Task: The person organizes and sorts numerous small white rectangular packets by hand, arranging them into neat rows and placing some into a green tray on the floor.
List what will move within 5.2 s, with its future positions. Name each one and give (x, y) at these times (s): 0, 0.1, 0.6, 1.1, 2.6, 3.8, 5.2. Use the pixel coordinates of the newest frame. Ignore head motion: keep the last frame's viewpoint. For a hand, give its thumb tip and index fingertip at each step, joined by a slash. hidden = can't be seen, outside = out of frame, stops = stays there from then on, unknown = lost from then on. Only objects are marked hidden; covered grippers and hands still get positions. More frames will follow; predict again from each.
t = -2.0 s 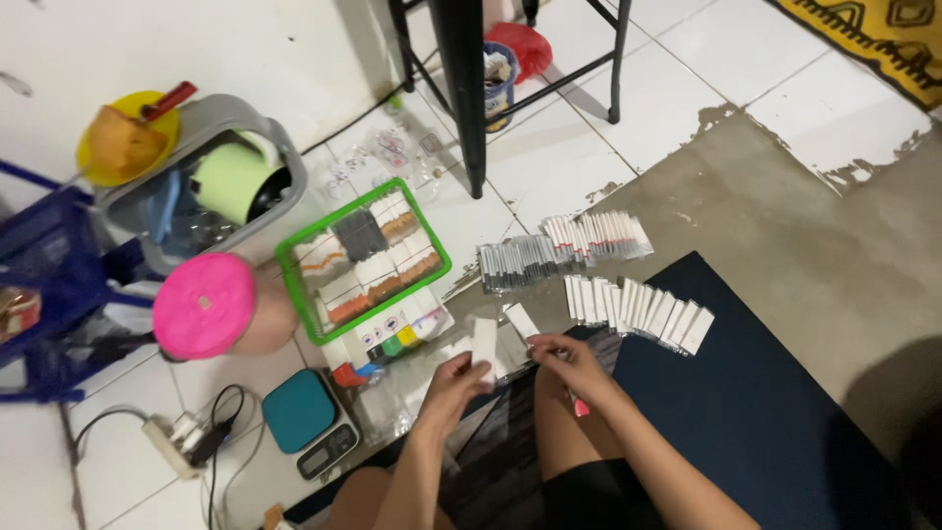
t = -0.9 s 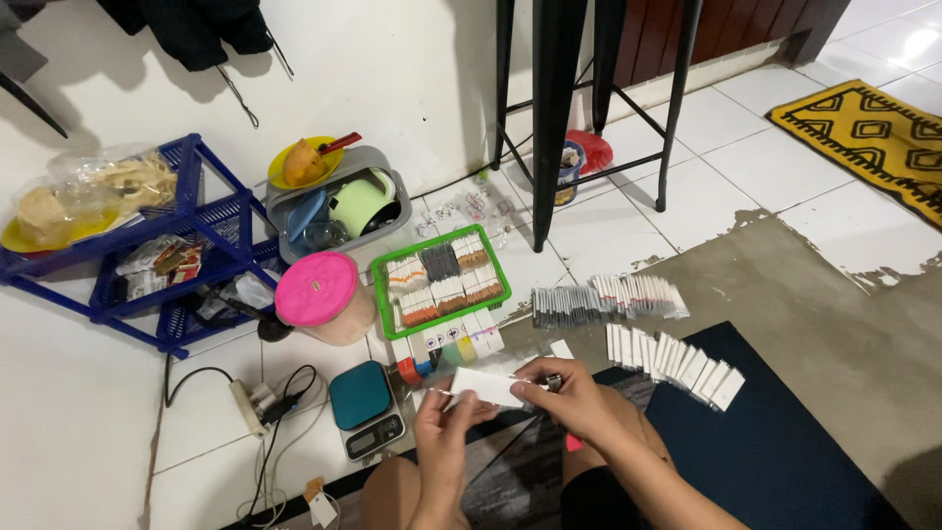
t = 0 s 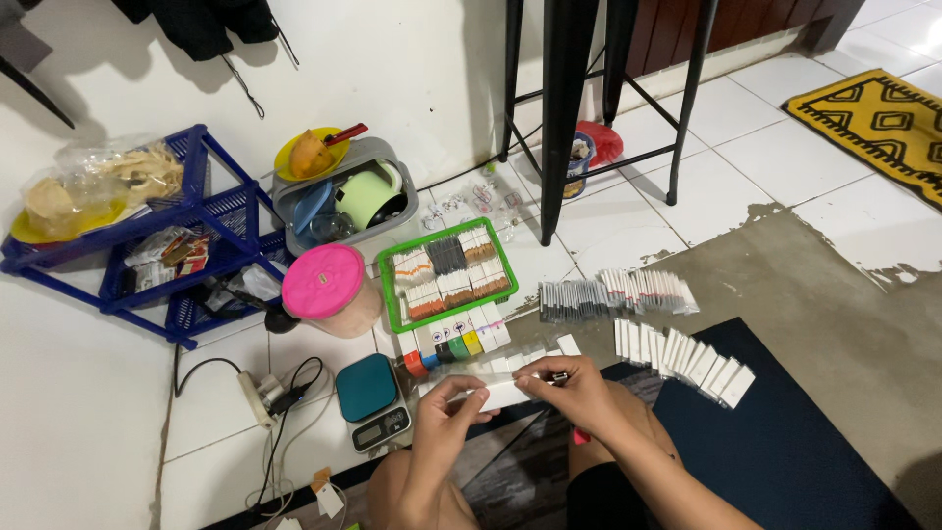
small metal stapler with red end: (568, 405) (571, 405) (580, 411) (580, 406) (564, 409) (577, 400) (535, 360)
white packet in clear sleeve: (500, 393) (502, 392) (505, 409) (504, 414) (498, 370) (483, 386) (506, 397)
left hand: (485, 391)/(487, 388) (482, 392)/(482, 386) (482, 404)/(485, 399) (484, 431)/(498, 407) (478, 368)/(485, 388) (474, 371)/(468, 364) (491, 362)/(489, 360)
right hand: (518, 380)/(516, 377) (522, 378)/(514, 367) (530, 393)/(514, 390) (531, 410)/(516, 400) (518, 379)/(523, 388) (544, 406)/(542, 409) (500, 357)/(500, 345)

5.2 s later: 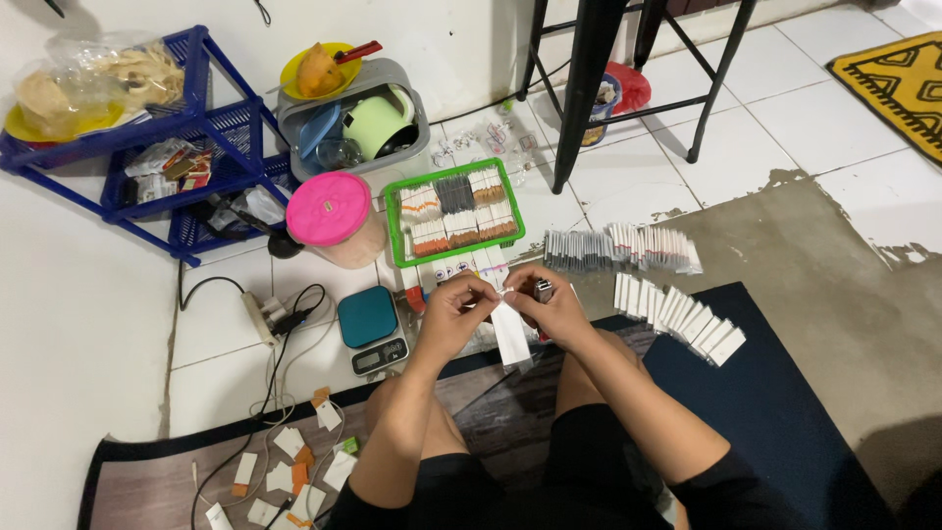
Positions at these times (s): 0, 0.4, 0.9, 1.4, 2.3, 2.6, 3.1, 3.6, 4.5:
small metal stapler with red end: (542, 299) (539, 299) (537, 301) (546, 294) (542, 297) (541, 301) (586, 347) (673, 382) hidden
white packet in clear sleeve: (509, 331) (499, 318) (493, 320) (498, 320) (504, 324) (516, 324) (532, 330) (672, 334) (738, 354)
left hand: (498, 296)/(496, 294) (507, 300)/(500, 293) (489, 301)/(485, 297) (496, 306)/(491, 302) (518, 311)/(519, 311) (526, 320)/(525, 315) (536, 322)/(517, 313) (604, 338)/(575, 322) (434, 393)/(432, 376)
right hand: (506, 293)/(508, 282) (507, 289)/(510, 274) (504, 294)/(508, 276) (560, 254)/(549, 263) (563, 249)/(556, 268) (564, 251)/(557, 266) (576, 301)/(562, 308) (673, 354)/(674, 352) (543, 329)/(561, 320)

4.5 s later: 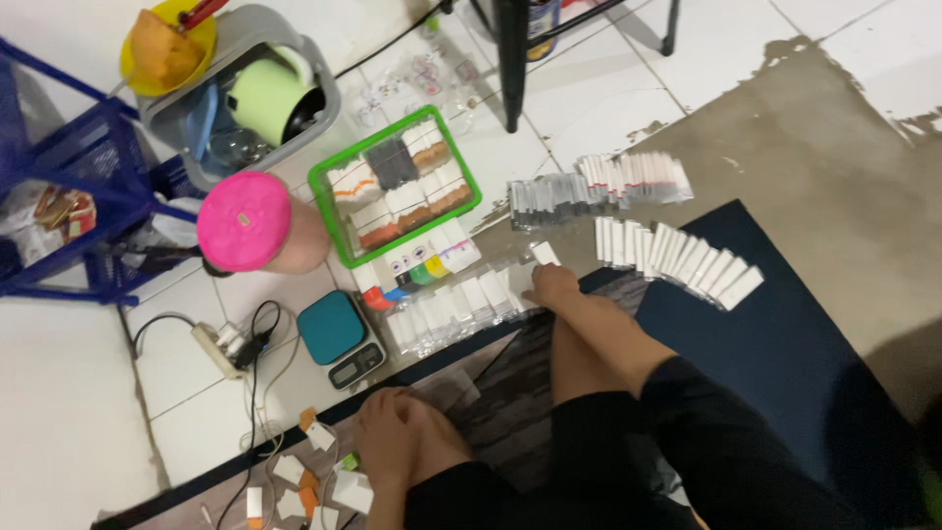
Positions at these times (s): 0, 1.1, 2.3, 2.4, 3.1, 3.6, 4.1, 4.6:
small metal stapler with red end: hidden (526, 415) (506, 382) (506, 379) (500, 378) (504, 380) (511, 380) (506, 389)
white packet in clear sleeve: (521, 283) (455, 385) (439, 400) (440, 396) (437, 402) (437, 394) (437, 388) (432, 401)
left hand: (410, 411)/(405, 391) (447, 393)/(435, 379) (423, 403)/(422, 389) (421, 404)/(419, 389) (415, 401)/(415, 395) (414, 400)/(412, 392) (404, 406)/(406, 403) (400, 420)/(397, 423)
right hand: (520, 295)/(539, 279) (480, 377)/(457, 383) (461, 390)/(462, 396) (458, 382)/(461, 378) (449, 384)/(446, 381) (447, 384)/(453, 389) (455, 369)/(455, 371) (452, 375)/(446, 377)

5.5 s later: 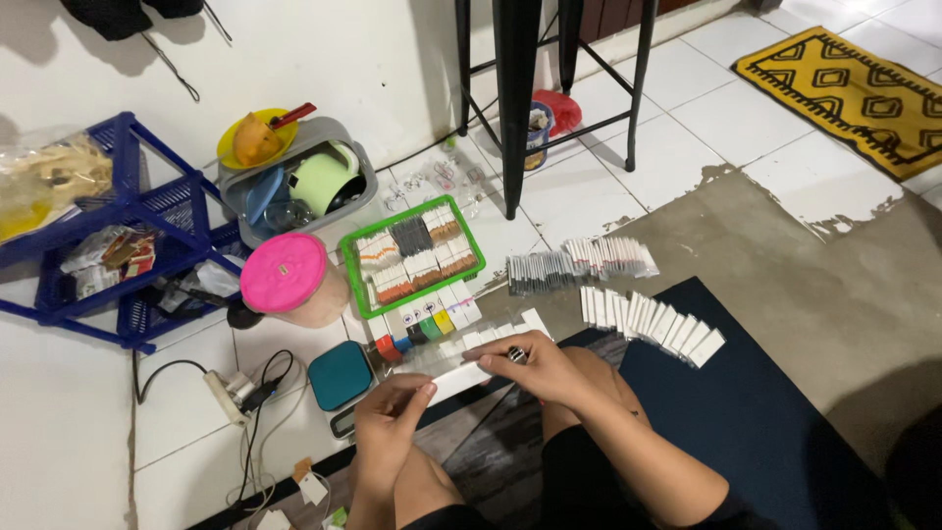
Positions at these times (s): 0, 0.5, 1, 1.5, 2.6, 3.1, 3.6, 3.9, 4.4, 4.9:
small metal stapler with red end: (520, 359) (520, 362) (532, 359) (528, 336) (525, 348) (523, 356) (566, 346) (567, 372) (525, 334) (532, 345)
white packet in clear sleeve: (458, 380) (460, 393) (474, 403) (463, 360) (461, 337) (459, 337) (444, 319) (463, 337) (477, 366) (488, 397)
left hand: (429, 385)/(431, 385) (432, 395)/(429, 399) (443, 404)/(454, 405) (451, 360)/(454, 351) (434, 333)/(435, 334) (420, 330)/(423, 330) (416, 314)/(416, 307) (442, 327)/(441, 322) (478, 350)/(470, 342) (476, 361)/(473, 365)
right hand: (479, 361)/(466, 357) (481, 373)/(468, 368) (497, 376)/(486, 382) (486, 354)/(482, 346) (482, 345)/(479, 329) (479, 348)/(477, 331) (547, 331)/(540, 326) (551, 365)/(544, 370) (472, 340)/(473, 330) (489, 352)/(485, 359)

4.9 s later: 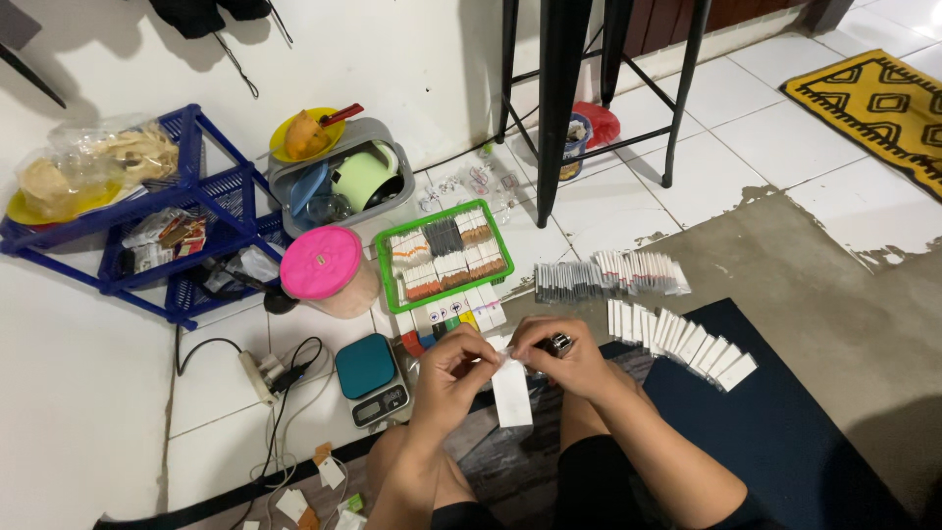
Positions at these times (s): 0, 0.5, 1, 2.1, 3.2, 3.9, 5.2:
small metal stapler with red end: (558, 346) (545, 337) (539, 340) (547, 345) (581, 352) (707, 412) hidden
white packet in clear sleeve: (511, 393) (498, 371) (489, 367) (500, 366) (506, 360) (705, 370) (746, 384)
left hand: (502, 358)/(499, 361) (458, 342)/(470, 334) (486, 348)/(486, 338) (516, 357)/(514, 355) (501, 355)/(494, 349) (474, 387)/(464, 376) (424, 443)/(410, 423)
right hand: (515, 350)/(511, 356) (502, 339)/(506, 334) (496, 338)/(498, 324) (564, 302)/(557, 317) (587, 308)/(576, 306) (704, 388)/(711, 383) (546, 355)/(563, 332)

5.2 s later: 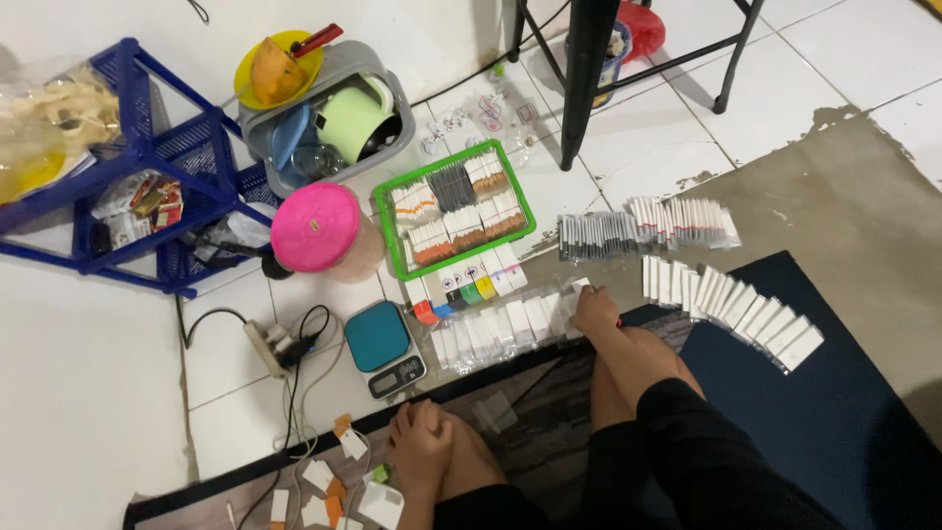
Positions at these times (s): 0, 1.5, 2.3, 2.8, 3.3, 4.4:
white packet in clear sleeve: (568, 311) (512, 375) (512, 386) (510, 390) (509, 393) (501, 393)
left hand: (445, 424)/(429, 401) (481, 382)/(482, 370) (480, 392)/(475, 391) (481, 392)/(480, 390) (480, 400)/(476, 401) (469, 402)/(469, 398)
right hand: (571, 316)/(589, 289) (536, 372)/(531, 366) (535, 370)/(532, 371) (528, 373)/(525, 378) (528, 374)/(528, 384) (528, 376)/(521, 380)

